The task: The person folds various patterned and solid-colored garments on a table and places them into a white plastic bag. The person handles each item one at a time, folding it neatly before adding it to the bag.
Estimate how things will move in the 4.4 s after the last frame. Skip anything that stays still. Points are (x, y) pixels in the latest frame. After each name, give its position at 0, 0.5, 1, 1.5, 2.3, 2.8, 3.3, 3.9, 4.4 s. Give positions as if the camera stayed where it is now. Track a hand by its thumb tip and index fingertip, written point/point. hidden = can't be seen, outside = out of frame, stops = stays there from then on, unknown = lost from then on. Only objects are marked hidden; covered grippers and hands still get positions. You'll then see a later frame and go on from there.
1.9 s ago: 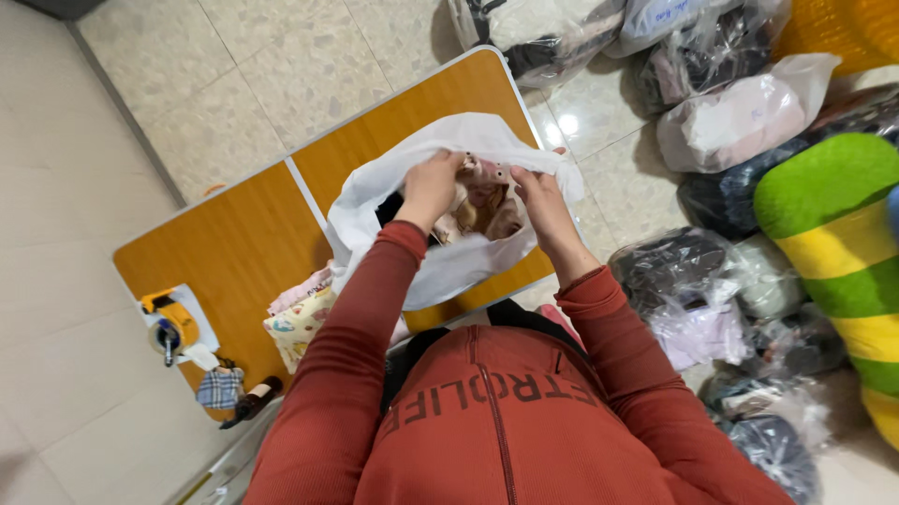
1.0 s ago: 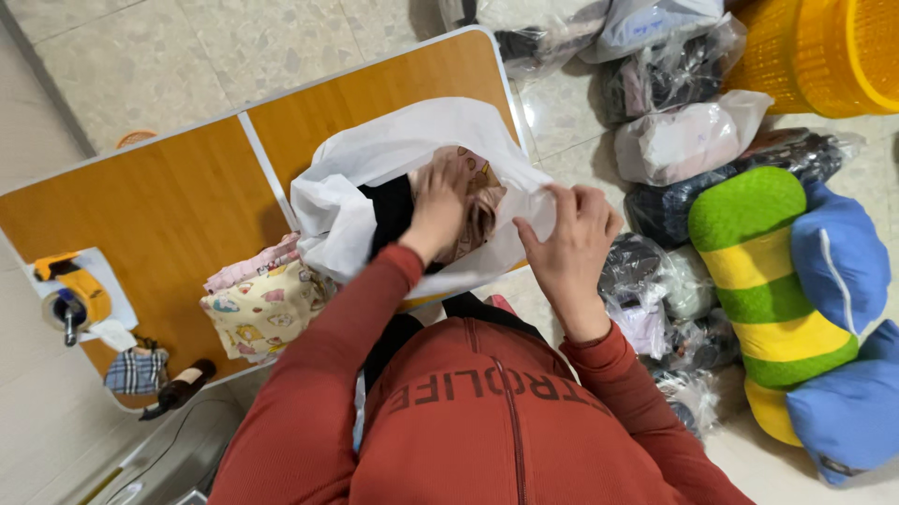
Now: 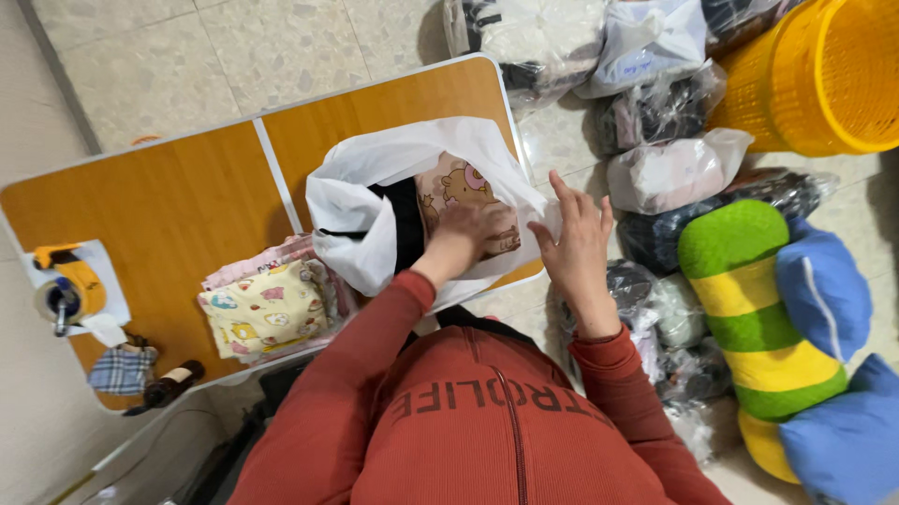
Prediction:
dusty pink cartoon-print garment: (466, 203) (467, 204) (464, 204) (463, 207) (460, 191) (454, 187) (457, 184) (455, 194) (461, 182)
left hand: (482, 240)/(505, 220) (468, 243)/(479, 222) (496, 259)/(512, 247) (441, 257)/(448, 222) (403, 299)/(369, 257) (407, 312)/(388, 270) (413, 319)/(402, 276) (421, 324)/(416, 282) (415, 326)/(413, 286)
right hand: (533, 228)/(553, 174) (539, 236)/(541, 179) (544, 237)/(542, 189) (514, 210)/(509, 187) (442, 257)/(442, 252) (438, 253)/(432, 240) (422, 219)/(419, 201) (428, 272)/(425, 251) (439, 262)/(448, 259)

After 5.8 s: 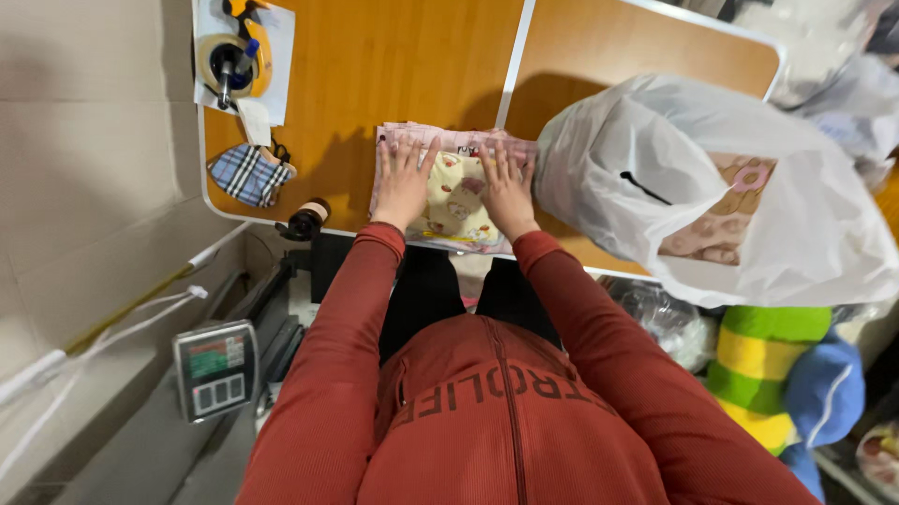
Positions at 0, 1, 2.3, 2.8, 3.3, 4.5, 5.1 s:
yellow patterned garment: (452, 196) (457, 179) (469, 179) (642, 228) (850, 240) (682, 187) (692, 182)
left hand: (420, 182)/(434, 143) (422, 169)/(429, 143) (436, 191)/(440, 167) (636, 254)/(652, 223) (879, 212)/(898, 202) (683, 141)/(676, 138) (688, 221)/(672, 197)
right hand: (487, 192)/(485, 148) (498, 192)/(499, 168) (532, 203)/(533, 175) (740, 260)/(757, 231) outside (649, 246)/(656, 214) (669, 218)/(704, 168)

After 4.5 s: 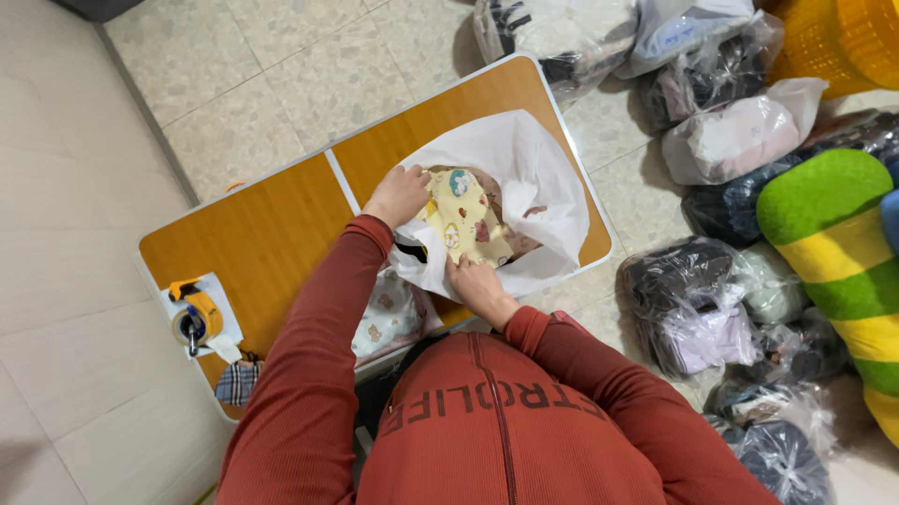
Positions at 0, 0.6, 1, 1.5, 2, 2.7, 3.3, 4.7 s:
yellow patterned garment: (464, 216) (447, 215) (455, 212) (458, 218) (446, 196) (440, 208) (442, 231) (442, 231)
white teddy-bear-print garment: (386, 311) (386, 311) (386, 311) (386, 311) (386, 311) (386, 311) (386, 311) (337, 326)
left hand: (414, 198)/(412, 198) (422, 257)/(406, 247) (433, 250)/(411, 248) (392, 241)/(380, 248) (469, 233)/(471, 201) (459, 246)/(437, 204) (383, 326)/(337, 305) (291, 353)/(259, 333)
right hand: (463, 275)/(451, 250) (444, 252)/(432, 208) (449, 249)/(422, 199) (428, 231)/(410, 208) (460, 237)/(478, 194) (463, 253)/(464, 207) (389, 311)/(380, 261) (350, 326)/(330, 297)

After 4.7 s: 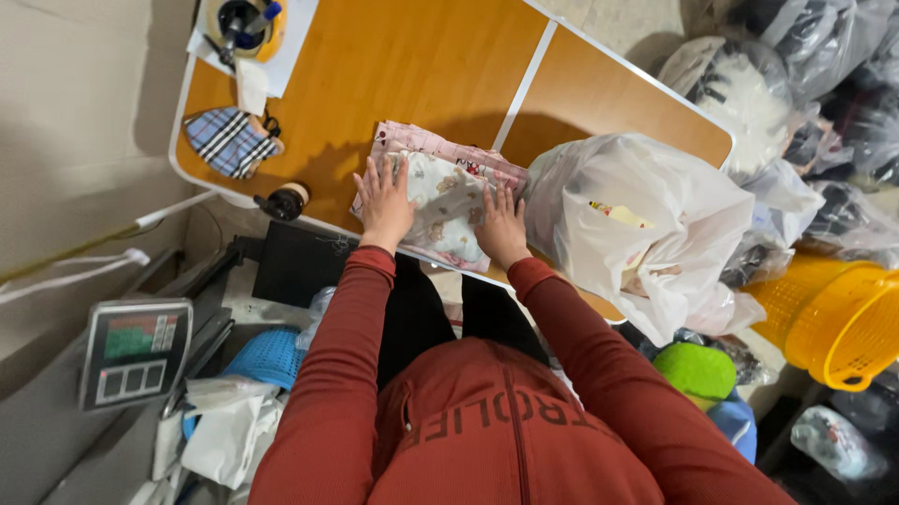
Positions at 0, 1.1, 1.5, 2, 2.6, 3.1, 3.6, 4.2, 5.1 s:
white plastic bag: (635, 231) (635, 231) (635, 231) (635, 231) (697, 216) (756, 253) (713, 233) (674, 231) (657, 222)
white teddy-bear-print garment: (442, 208) (439, 222) (486, 213) (724, 234) (710, 257) (635, 201) (627, 221) (631, 242) (640, 210)
left hand: (411, 205)/(402, 158) (427, 230)/(435, 198) (525, 259)/(543, 197) (897, 348)/outside (831, 311)/(863, 292) (738, 199)/(745, 176) (714, 188)/(754, 167) (699, 233)/(722, 221) (675, 226)/(702, 182)
right hand: (479, 229)/(488, 187) (465, 235)/(470, 203) (564, 258)/(563, 241) (826, 319)/(860, 299) (750, 290)/(767, 276) (706, 275)/(739, 247) (710, 276)/(738, 272) (739, 217)/(759, 179) (629, 279)/(661, 252)

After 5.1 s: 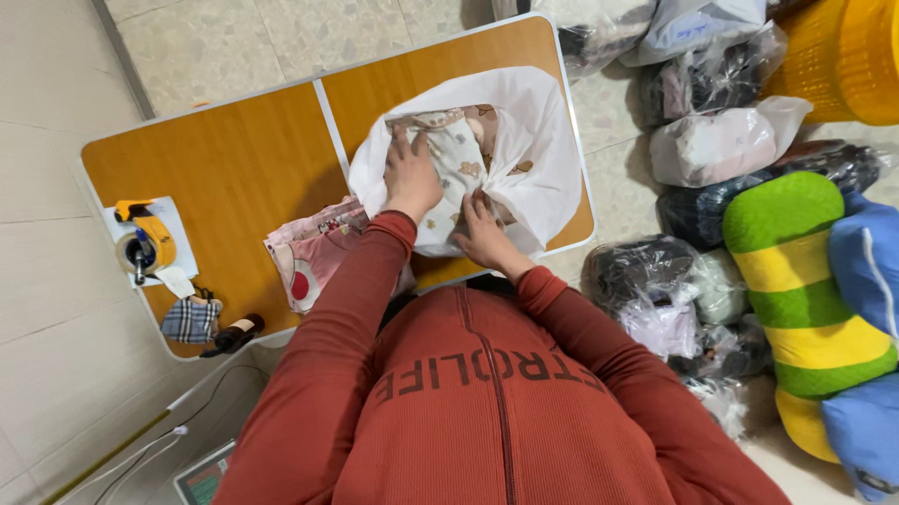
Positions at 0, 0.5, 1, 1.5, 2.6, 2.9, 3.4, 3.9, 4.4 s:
pink garment with red and white print: (317, 261) (317, 261) (317, 261) (317, 261) (283, 293) (296, 275) (305, 271) (300, 272) (292, 294)
left hand: (433, 178)/(419, 132) (451, 188)/(456, 144) (429, 238)/(427, 224) (436, 224)/(435, 195) (278, 314)/(258, 295) (297, 312)/(282, 296) (281, 286)/(247, 280) (269, 291)/(255, 283) (271, 307)/(259, 291)
right hand: (456, 239)/(469, 196) (466, 233)/(485, 188) (453, 216)/(493, 168) (451, 213)/(453, 172) (319, 307)/(292, 278) (343, 306)/(325, 279) (332, 281)/(301, 259) (308, 273)/(293, 243) (285, 278)/(288, 279)

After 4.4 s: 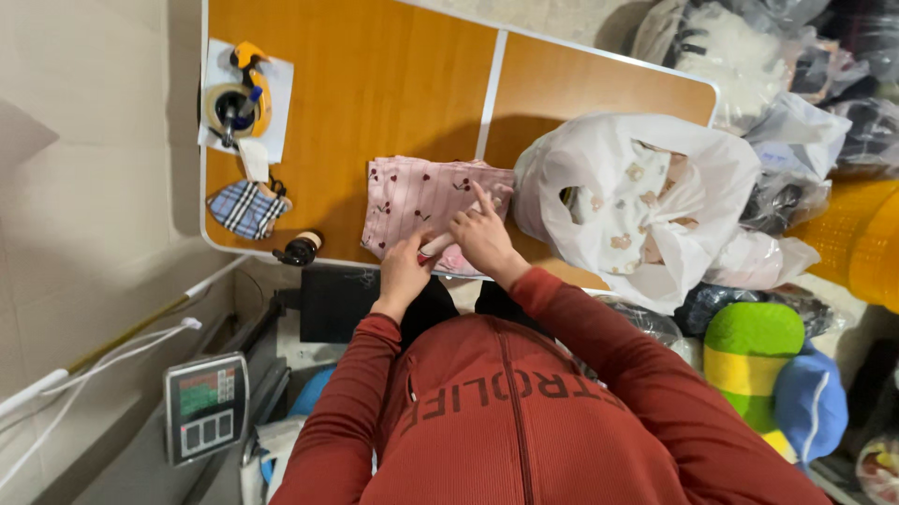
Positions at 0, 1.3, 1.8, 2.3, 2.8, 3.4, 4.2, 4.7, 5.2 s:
white plastic bag: (635, 203) (659, 185) (662, 164) (643, 171) (660, 170) (684, 172) (635, 180) (626, 191) (635, 205)
pink garment with red and white print: (449, 248) (876, 240) (808, 229) (733, 226) (696, 203) (716, 200) (735, 199) (701, 204) (692, 213)
left hand: (435, 255)/(428, 233) (847, 234)/(863, 204) outside (726, 181)/(716, 179) (701, 151)/(690, 140) (729, 146)/(720, 132) (709, 304)/(720, 267) (650, 307)/(647, 282) (678, 268)/(684, 245)
right hand: (464, 232)/(462, 233) (700, 244)/(758, 172) (845, 227)/(861, 208) (822, 235)/(834, 211) (860, 222)/(876, 209) outside (790, 293)/(789, 284) (648, 217)/(642, 206) (659, 245)/(659, 220)

